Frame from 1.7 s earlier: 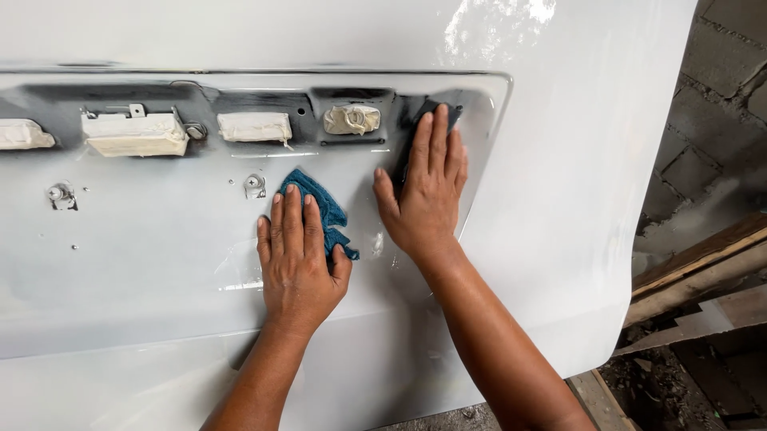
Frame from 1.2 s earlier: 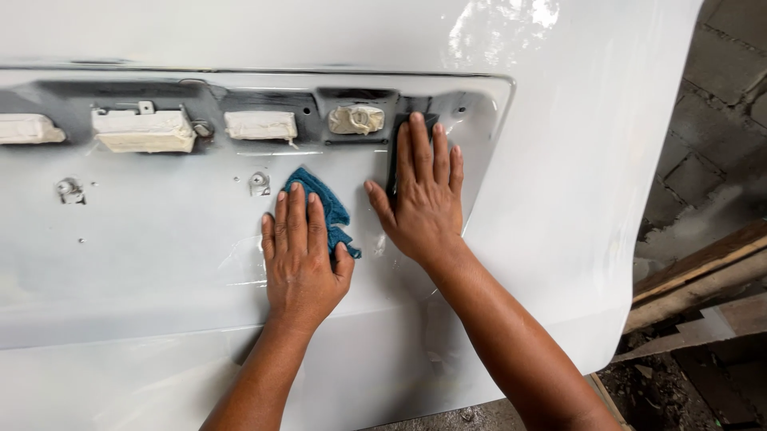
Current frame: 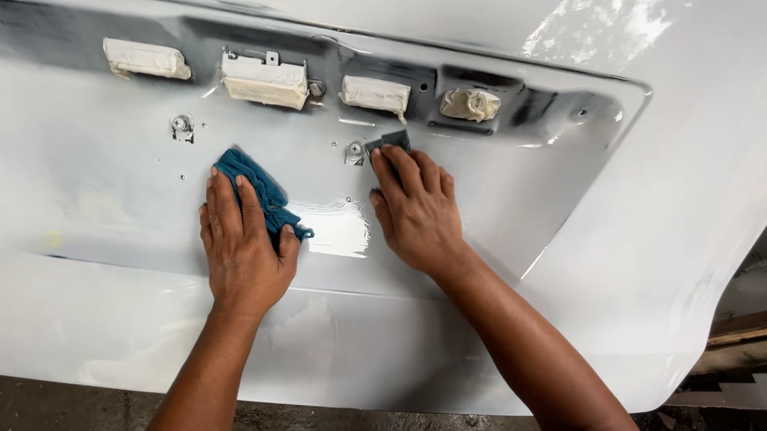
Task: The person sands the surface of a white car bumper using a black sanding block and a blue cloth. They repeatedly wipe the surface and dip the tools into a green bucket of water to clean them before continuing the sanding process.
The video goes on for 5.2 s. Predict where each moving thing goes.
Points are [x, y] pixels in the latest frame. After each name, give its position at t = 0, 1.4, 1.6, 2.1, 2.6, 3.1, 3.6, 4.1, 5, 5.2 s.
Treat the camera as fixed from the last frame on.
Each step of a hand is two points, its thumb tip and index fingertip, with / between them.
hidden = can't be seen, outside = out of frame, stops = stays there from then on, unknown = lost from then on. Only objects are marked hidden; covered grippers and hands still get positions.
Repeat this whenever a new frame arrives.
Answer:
black sanding block: [389, 153] [312, 304] [430, 301] [547, 231] [490, 407] outside outside outside outside outside
blue cloth: [258, 194] [233, 225] [261, 260] [531, 285] [246, 342] outside outside outside outside outside
left hand: [284, 228]/[233, 179] [258, 269]/[222, 206] [274, 298]/[256, 243] [514, 333]/[530, 284] [239, 365]/[240, 336] outside outside outside outside outside
right hand: [380, 200]/[381, 153] [322, 338]/[318, 299] [421, 323]/[410, 293] [551, 243]/[554, 220] [505, 407]/[495, 380] outside outside outside outside outside

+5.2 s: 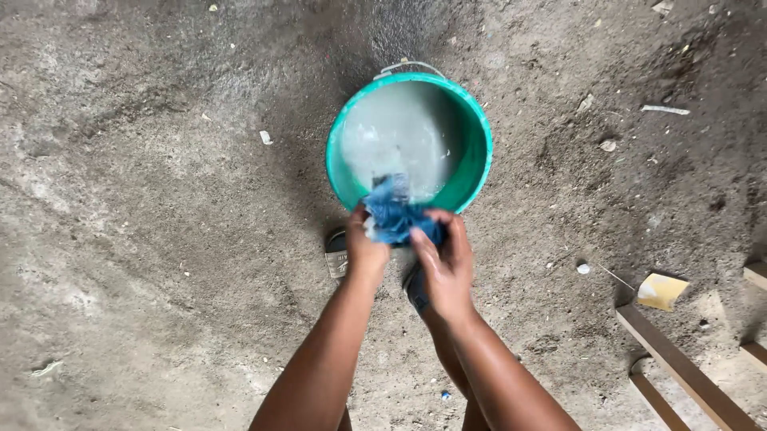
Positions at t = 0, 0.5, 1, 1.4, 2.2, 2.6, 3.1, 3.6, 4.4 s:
black sanding block: [386, 194] [368, 220] [395, 187] [373, 214] [313, 303] hidden hidden hidden hidden
blue cloth: [398, 219] [393, 221] [389, 222] [409, 134] [348, 327] hidden hidden hidden hidden
left hand: [378, 206]/[380, 195] [367, 217]/[364, 204] [375, 208]/[383, 190] [369, 211]/[366, 199] [316, 326]/[314, 296] unknown
right hand: [412, 230]/[416, 218] [409, 180]/[415, 154] [409, 210]/[415, 199] [409, 166]/[422, 141] [323, 321]/[334, 272] unknown

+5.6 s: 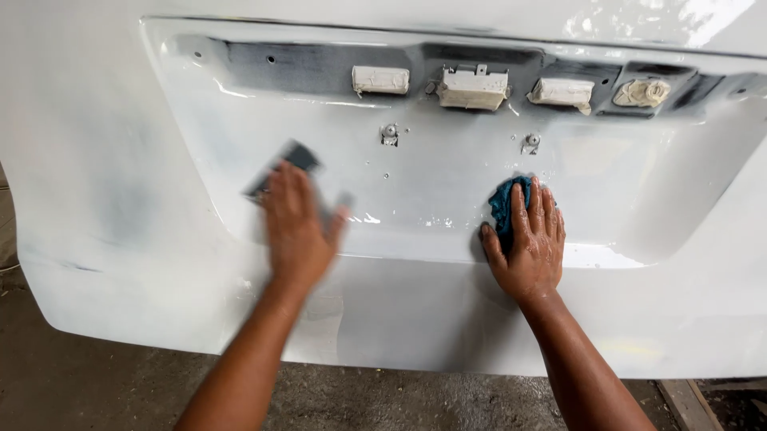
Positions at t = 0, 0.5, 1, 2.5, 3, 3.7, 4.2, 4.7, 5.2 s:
black sanding block: [283, 174] [424, 218] [430, 231] [224, 213] [273, 249] [199, 166] [221, 250] [272, 271] [229, 213]
blue cloth: [513, 208] [512, 201] [509, 199] [408, 203] [304, 169] [308, 173] stops
left hand: [363, 224]/[324, 175] [454, 273]/[421, 216] [464, 269]/[434, 227] [287, 260]/[249, 219] [271, 289]/[273, 236] [249, 237]/[228, 184] [234, 284]/[218, 235] [265, 298]/[268, 247] [242, 264]/[240, 214]
right hand: [490, 227]/[519, 184] [496, 226]/[512, 185] [513, 224]/[512, 187] [404, 219]/[414, 181] [301, 195]/[294, 153] [306, 195]/[304, 155] stops

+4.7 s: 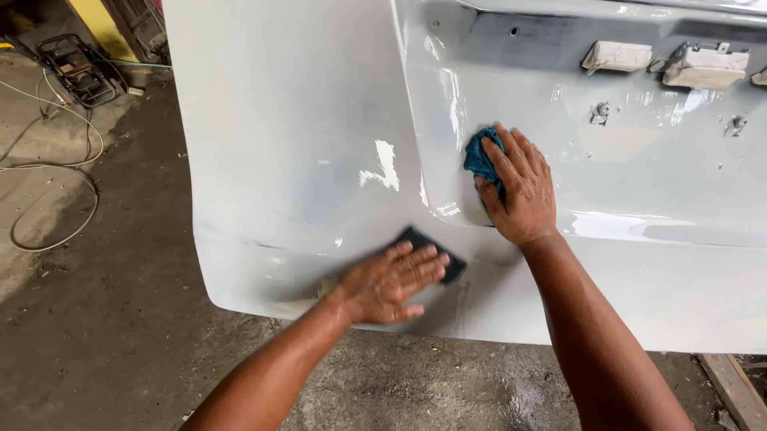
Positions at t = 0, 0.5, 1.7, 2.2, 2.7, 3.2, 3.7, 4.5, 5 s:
black sanding block: [428, 255] [388, 196] [377, 220] [413, 237] [503, 233] [590, 241] [613, 289] [503, 283] [569, 313]
blue cloth: [488, 157] [492, 154] [603, 219] [675, 219] [680, 219] [684, 216] [680, 216] [687, 216] [688, 209]
left hand: [420, 282]/[424, 231] [401, 248]/[400, 198] [433, 271]/[415, 227] [489, 263]/[452, 234] [556, 269]/[533, 233] [604, 281]/[590, 237] [601, 312]/[596, 267] [535, 310]/[507, 278] [569, 336]/[559, 297]
right hand: [481, 178]/[486, 137] [485, 176]/[489, 135] [593, 236]/[598, 211] [669, 237]/[665, 210] [679, 231]/[678, 208] [682, 231]/[681, 206] [682, 228]/[681, 204] [681, 226]/[682, 204] [685, 223]/[686, 200]

